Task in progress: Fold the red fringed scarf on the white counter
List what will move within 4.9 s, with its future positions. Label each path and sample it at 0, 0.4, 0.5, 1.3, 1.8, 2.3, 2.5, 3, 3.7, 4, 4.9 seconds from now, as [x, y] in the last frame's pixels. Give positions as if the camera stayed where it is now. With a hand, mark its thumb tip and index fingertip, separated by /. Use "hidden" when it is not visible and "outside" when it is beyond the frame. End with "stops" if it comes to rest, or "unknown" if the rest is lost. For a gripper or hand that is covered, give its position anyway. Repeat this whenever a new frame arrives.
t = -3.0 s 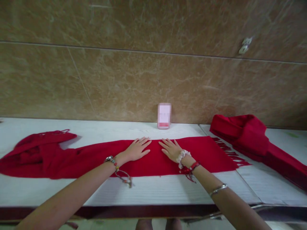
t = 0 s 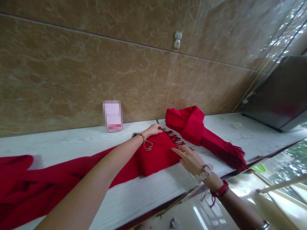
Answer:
red fringed scarf: [132, 167] [109, 160] [106, 162] [112, 179] [119, 173] [100, 172] [94, 172] [102, 169] [114, 166] [115, 165] [104, 166]
left hand: [162, 132]/[163, 130] [142, 176]/[147, 155] [133, 176]/[144, 157] [144, 156]/[144, 142] [140, 148]/[140, 139] [105, 151]/[110, 146] [63, 170]/[75, 156] [113, 142]/[117, 142] [127, 144]/[131, 141] [128, 140]/[131, 140] [13, 183]/[35, 169]
right hand: [178, 155]/[170, 150] [170, 156]/[159, 154] [171, 156]/[159, 153] [152, 147]/[150, 139] [159, 140]/[157, 134] [147, 145]/[145, 138] [150, 143]/[148, 137] [148, 135]/[146, 136] [149, 134]/[146, 134] [142, 144]/[136, 140] [119, 171]/[111, 161]

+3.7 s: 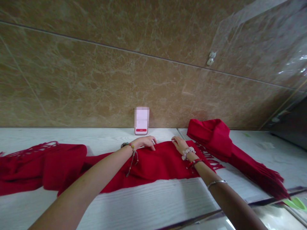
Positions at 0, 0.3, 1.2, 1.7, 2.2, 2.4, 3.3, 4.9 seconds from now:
red fringed scarf: [141, 167] [143, 166] [135, 166] [132, 165] [127, 165] [120, 166] [119, 159] [121, 159]
left hand: [154, 148]/[156, 146] [154, 145]/[156, 145] [71, 167]/[84, 158] [9, 166]/[11, 164] outside [5, 152]/[13, 145] [33, 157]/[51, 157] outside
right hand: [174, 141]/[170, 141] [168, 150]/[163, 146] [149, 173]/[141, 163] [147, 172]/[141, 163] [132, 181]/[126, 171] [110, 174]/[109, 163] [94, 178]/[77, 183] [93, 181]/[79, 183]

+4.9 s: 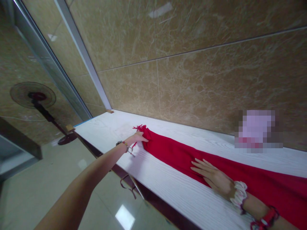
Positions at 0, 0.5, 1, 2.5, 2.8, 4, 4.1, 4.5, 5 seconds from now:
red fringed scarf: [223, 167] [226, 169] hidden hidden [226, 168] [226, 174] [227, 175] [227, 175] [234, 180]
right hand: [200, 176]/[188, 169] [200, 174]/[190, 169] [202, 173]/[190, 170] [200, 174]/[189, 170] [201, 174]/[189, 169] [196, 178]/[184, 172] [196, 178]/[184, 173] [196, 177]/[185, 171] [199, 184]/[189, 172]

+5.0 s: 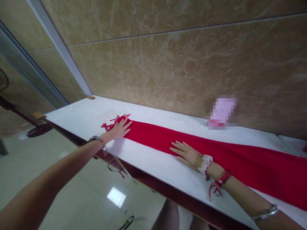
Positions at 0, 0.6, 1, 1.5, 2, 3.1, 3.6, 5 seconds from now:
red fringed scarf: [199, 147] [199, 147] [199, 147] [196, 152] [194, 151] [192, 148] [197, 149] [198, 150]
left hand: [130, 129]/[133, 123] [148, 141]/[154, 135] [175, 151]/[182, 145] [169, 150]/[177, 145] [169, 150]/[176, 145] [168, 150]/[174, 144] [185, 152]/[192, 146] [187, 147]/[191, 140]
right hand: [174, 157]/[168, 149] [206, 167]/[197, 155] [205, 166]/[198, 154] [188, 132]/[183, 133] [184, 134]/[182, 137] [188, 130]/[186, 127] [198, 131]/[196, 132] [217, 151]/[213, 142]

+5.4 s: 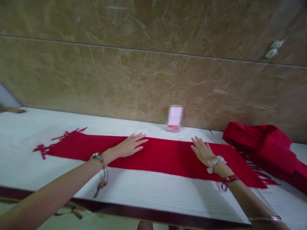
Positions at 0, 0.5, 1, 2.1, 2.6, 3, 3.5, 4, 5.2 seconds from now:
red fringed scarf: [158, 156] [159, 150] [158, 149] [155, 148] [150, 152] stops
left hand: [140, 146]/[145, 141] [105, 138]/[107, 139] [110, 132]/[110, 134] [91, 134]/[94, 137] [91, 129]/[93, 131] [87, 132]/[89, 132] [79, 134]/[80, 134] [75, 122]/[81, 122] [67, 136]/[68, 132]
right hand: [190, 147]/[188, 139] [126, 163]/[120, 156] [127, 165]/[117, 161] [102, 163]/[98, 154] unknown

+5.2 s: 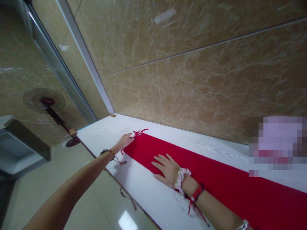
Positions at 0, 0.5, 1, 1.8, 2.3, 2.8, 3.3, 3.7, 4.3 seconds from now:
left hand: [135, 138]/[135, 135] [137, 132]/[136, 132] [142, 142]/[146, 138] [131, 146]/[134, 141] [121, 147]/[123, 146] unknown
right hand: [155, 176]/[152, 163] [155, 176]/[152, 163] [154, 175]/[152, 162] [157, 170]/[155, 159] [157, 170]/[155, 160] unknown

